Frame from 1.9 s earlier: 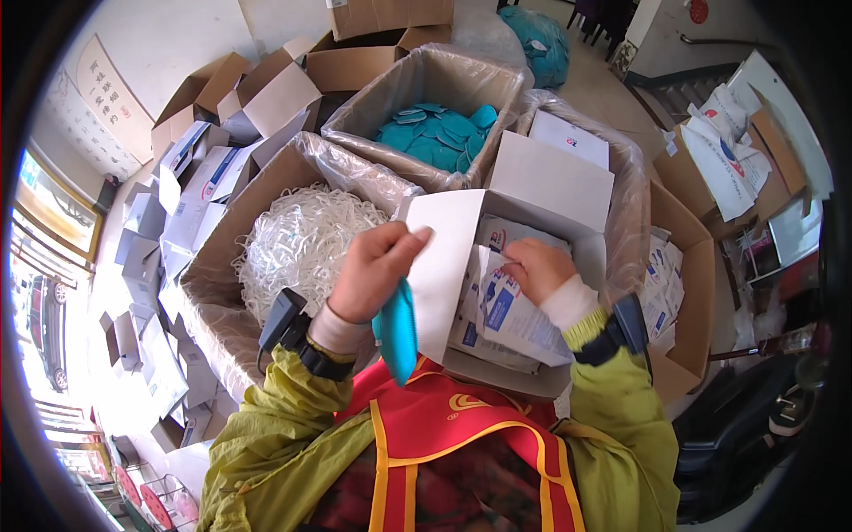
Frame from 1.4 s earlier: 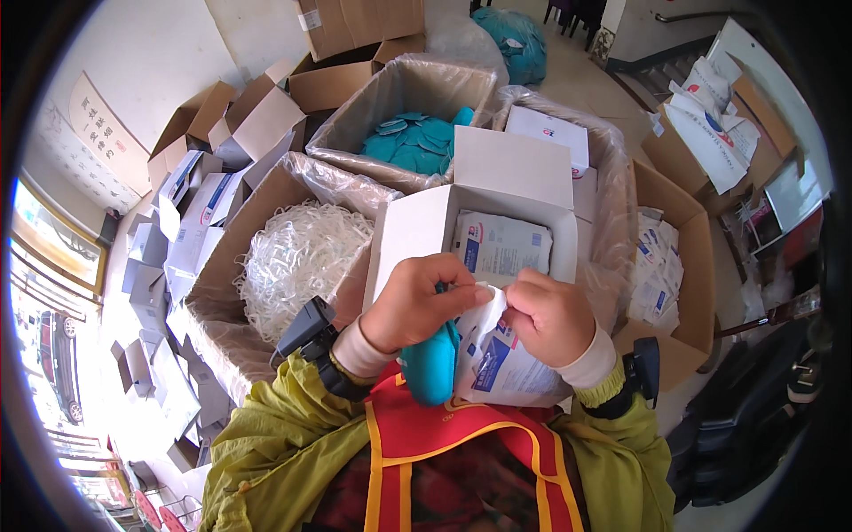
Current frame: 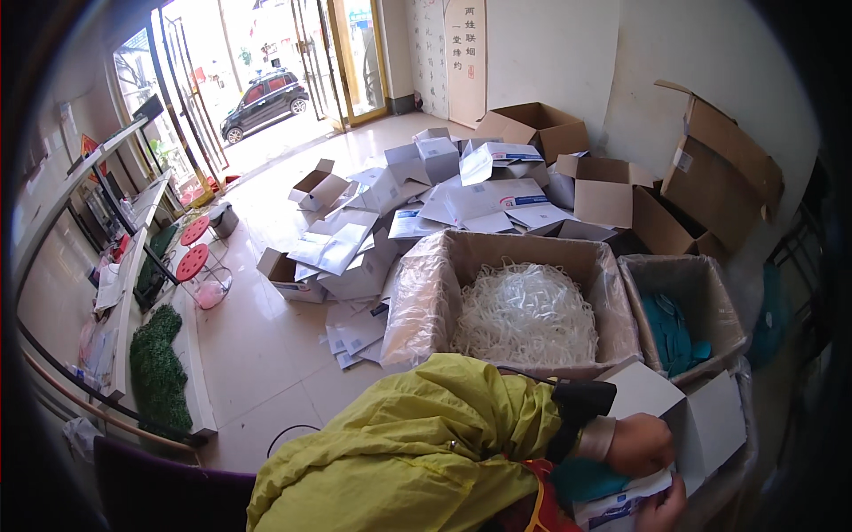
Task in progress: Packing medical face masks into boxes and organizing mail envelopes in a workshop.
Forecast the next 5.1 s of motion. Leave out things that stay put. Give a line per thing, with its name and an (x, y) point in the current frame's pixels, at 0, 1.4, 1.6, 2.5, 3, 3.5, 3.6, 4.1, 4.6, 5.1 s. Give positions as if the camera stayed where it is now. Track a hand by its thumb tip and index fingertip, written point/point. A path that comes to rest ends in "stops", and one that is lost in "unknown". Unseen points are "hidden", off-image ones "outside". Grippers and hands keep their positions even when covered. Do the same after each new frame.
stack of teal face masks: (586, 479) (579, 450) (573, 456) (575, 443) (578, 445) (595, 380) (602, 381) (599, 389) (596, 465) (592, 477)
bunch of white and blue mask wrappers: (623, 504) (617, 505) (610, 504) (622, 495) (622, 498) (628, 480) (631, 478) (618, 480) (617, 515) (616, 519)
left hand: (652, 466)/(653, 464) (616, 460)/(628, 464) (615, 462)/(628, 465) (623, 429)/(628, 425) (630, 423)/(644, 415) (624, 296)/(609, 328) (630, 296)/(612, 328) (647, 327)/(625, 347) (648, 470)/(654, 467) (657, 466)/(651, 463)
right hand: (656, 484)/(659, 482) (651, 482)/(658, 478) (645, 479)/(651, 476) (649, 465)/(656, 465) (648, 484)/(652, 484) (657, 446)/(660, 440) (654, 446)/(661, 439) (646, 454)/(658, 448) (651, 486)/(659, 480) (651, 487)/(656, 490)

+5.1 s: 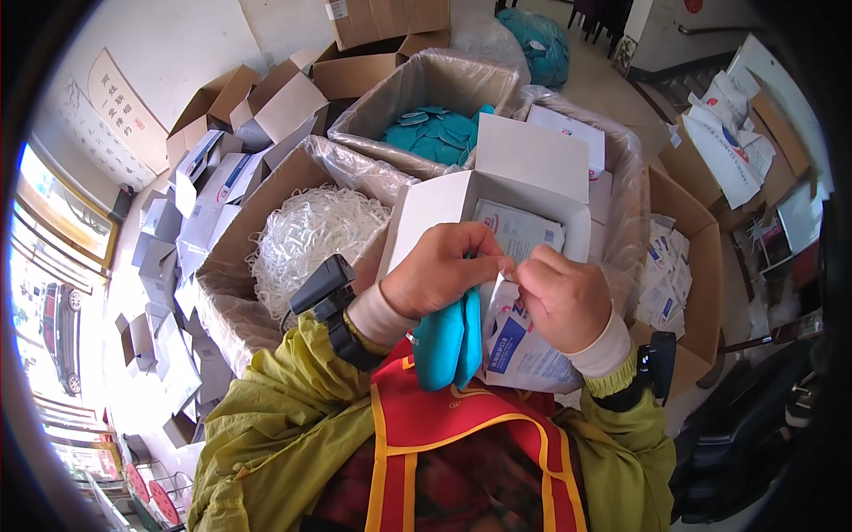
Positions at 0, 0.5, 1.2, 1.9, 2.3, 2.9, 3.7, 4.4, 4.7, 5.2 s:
stack of teal face masks: (447, 340) (401, 295) (353, 303) (384, 286) (408, 316) (446, 355) (426, 361) (307, 234) (324, 252) (452, 250)
bunch of white and blue mask wrappers: (524, 348) (526, 359) (553, 315) (517, 285) (516, 321) (524, 348) (529, 359) (554, 250) (694, 197) (683, 288)
left hand: (504, 266)/(496, 268) (439, 223)/(432, 212) (361, 235)/(368, 218) (385, 196)/(379, 231) (463, 258)/(474, 230) (507, 274)/(504, 282) (483, 319)/(500, 303) (262, 220)/(257, 225) (285, 211)/(281, 187) (414, 193)/(413, 181)
right hand: (524, 288)/(530, 289) (541, 323)/(540, 313) (570, 253)/(572, 252) (512, 240)/(510, 230) (519, 260)/(521, 254) (530, 311)/(539, 314) (555, 315)/(553, 313) (581, 185)/(578, 189) (731, 190)/(722, 175) (724, 278)/(726, 279)

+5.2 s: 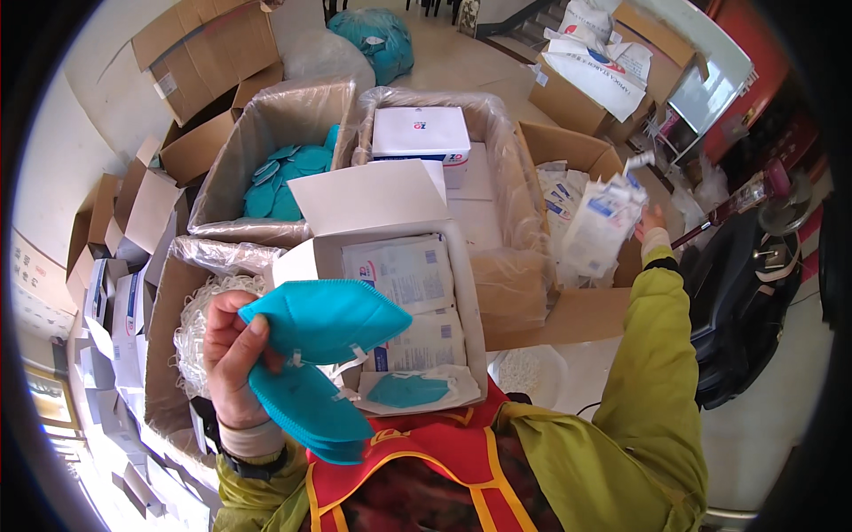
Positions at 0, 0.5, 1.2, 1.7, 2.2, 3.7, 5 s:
stack of teal face masks: (319, 356) (390, 322) (375, 361) (374, 418) (347, 334) (403, 453) (406, 450)
bunch of white and blue mask wrappers: (602, 226) (588, 245) stops
left hand: (255, 318)/(250, 302) (345, 267)/(345, 258) (328, 355)/(321, 294) (363, 439)/(327, 368) (367, 381)/(370, 313) (359, 436)/(376, 416) (364, 429)/(368, 404)
right hand: (642, 201)/(644, 200) (501, 268)/(494, 192) (413, 369)/(397, 267) (410, 442)/(382, 368) (405, 358)/(364, 265) (409, 405)/(393, 395) (418, 399)/(405, 389)

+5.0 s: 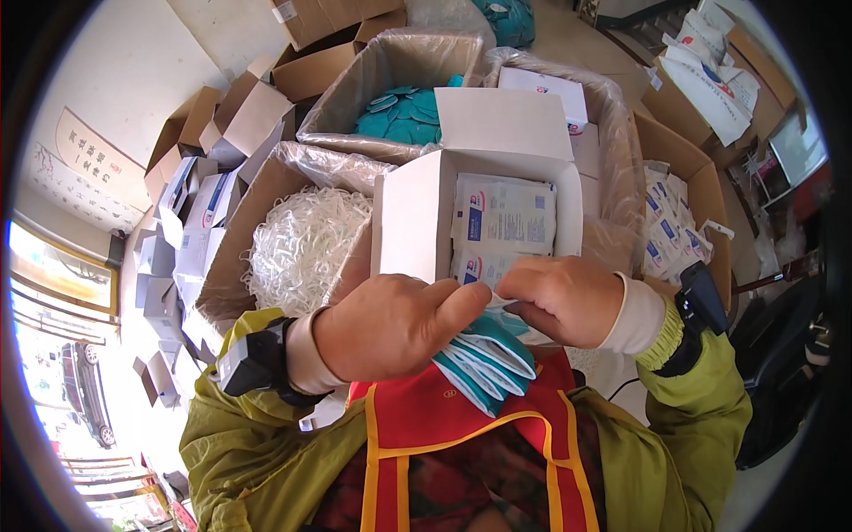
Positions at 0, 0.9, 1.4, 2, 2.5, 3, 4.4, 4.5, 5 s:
stack of teal face masks: (486, 359) (407, 356) (382, 305) (428, 353) (435, 355) (324, 267) (442, 325) (432, 311) (259, 206)
left hand: (453, 326)/(468, 297) (377, 339)/(385, 304) (353, 300)/(374, 271) (395, 341)/(431, 332) (408, 345)/(441, 337) (308, 279)/(302, 258) (413, 312)/(422, 268) (401, 302)/(407, 259) (246, 211)/(239, 186)
right hand: (512, 310)/(503, 296) (579, 377)/(588, 368) (659, 280)/(656, 295) (471, 298)/(461, 294) (465, 316)/(475, 330) (659, 323)/(662, 340) (483, 314)/(488, 304) (502, 321)/(508, 313) (619, 347)/(621, 348)

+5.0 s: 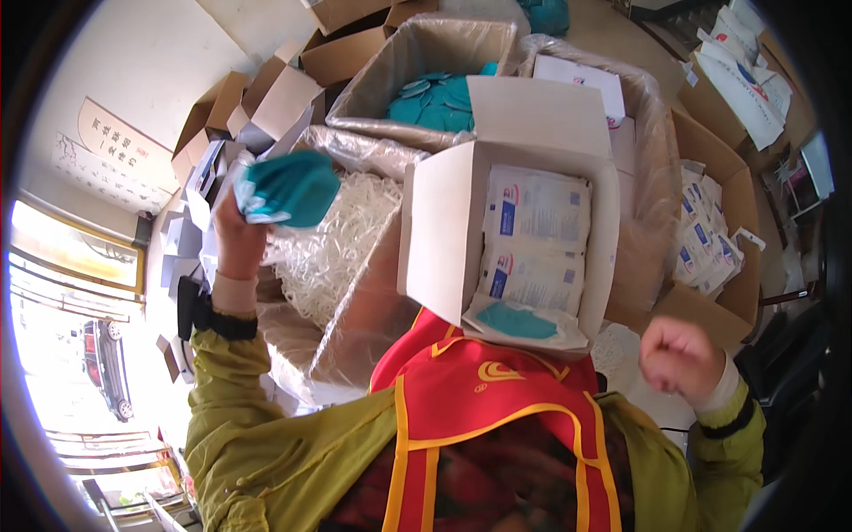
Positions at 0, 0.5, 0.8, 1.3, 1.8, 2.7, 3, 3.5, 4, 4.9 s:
stack of teal face masks: (289, 190) (394, 127) (373, 82) (369, 83) (359, 80) (433, 93) (456, 97) (340, 85) (456, 316) (425, 221)
left hand: (276, 195)/(269, 170) (351, 154)/(412, 124) (349, 107)/(415, 91) (345, 102)/(393, 95) (331, 103)/(389, 94) (404, 103)/(448, 106) (423, 106)/(470, 114) (333, 99)/(381, 104) (422, 303)/(438, 276) (467, 240)/(471, 188)
right hand: (646, 363)/(649, 363) (539, 182)/(516, 227) (518, 235)/(463, 280) (507, 297)/(481, 299) (512, 296)/(492, 297) (512, 291)/(498, 263) (500, 292)/(483, 263) (524, 303)/(520, 316) (499, 318)/(503, 325) (593, 299)/(572, 311)

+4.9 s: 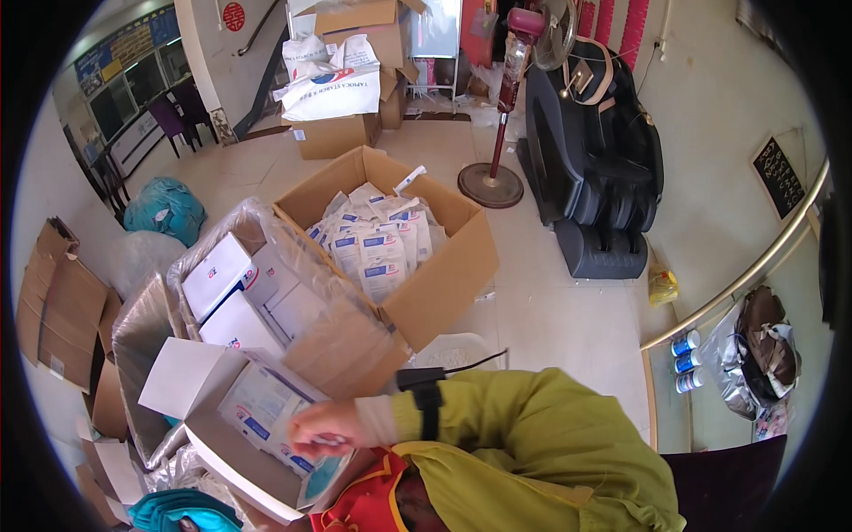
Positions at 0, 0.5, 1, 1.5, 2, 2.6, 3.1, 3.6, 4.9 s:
stack of teal face masks: (184, 512) (160, 448) (135, 449) (141, 453) (148, 456) (139, 456) (239, 514) (222, 516) (233, 488)
left hand: (199, 504)/(182, 476) (157, 456)/(171, 433) (135, 457)/(150, 426) (149, 465)/(164, 438) (160, 463)/(168, 443) (149, 465)/(151, 438) (247, 520)/(233, 493) (209, 529)/(192, 518) (271, 493)/(205, 450)
right hand: (296, 437)/(303, 453) (243, 482)/(263, 504) (276, 511)/(294, 520) (280, 502)/(279, 512) (287, 510)/(290, 518) (298, 511)/(306, 522) (291, 480)/(310, 494) (392, 462)/(421, 472) (257, 476)/(221, 461)

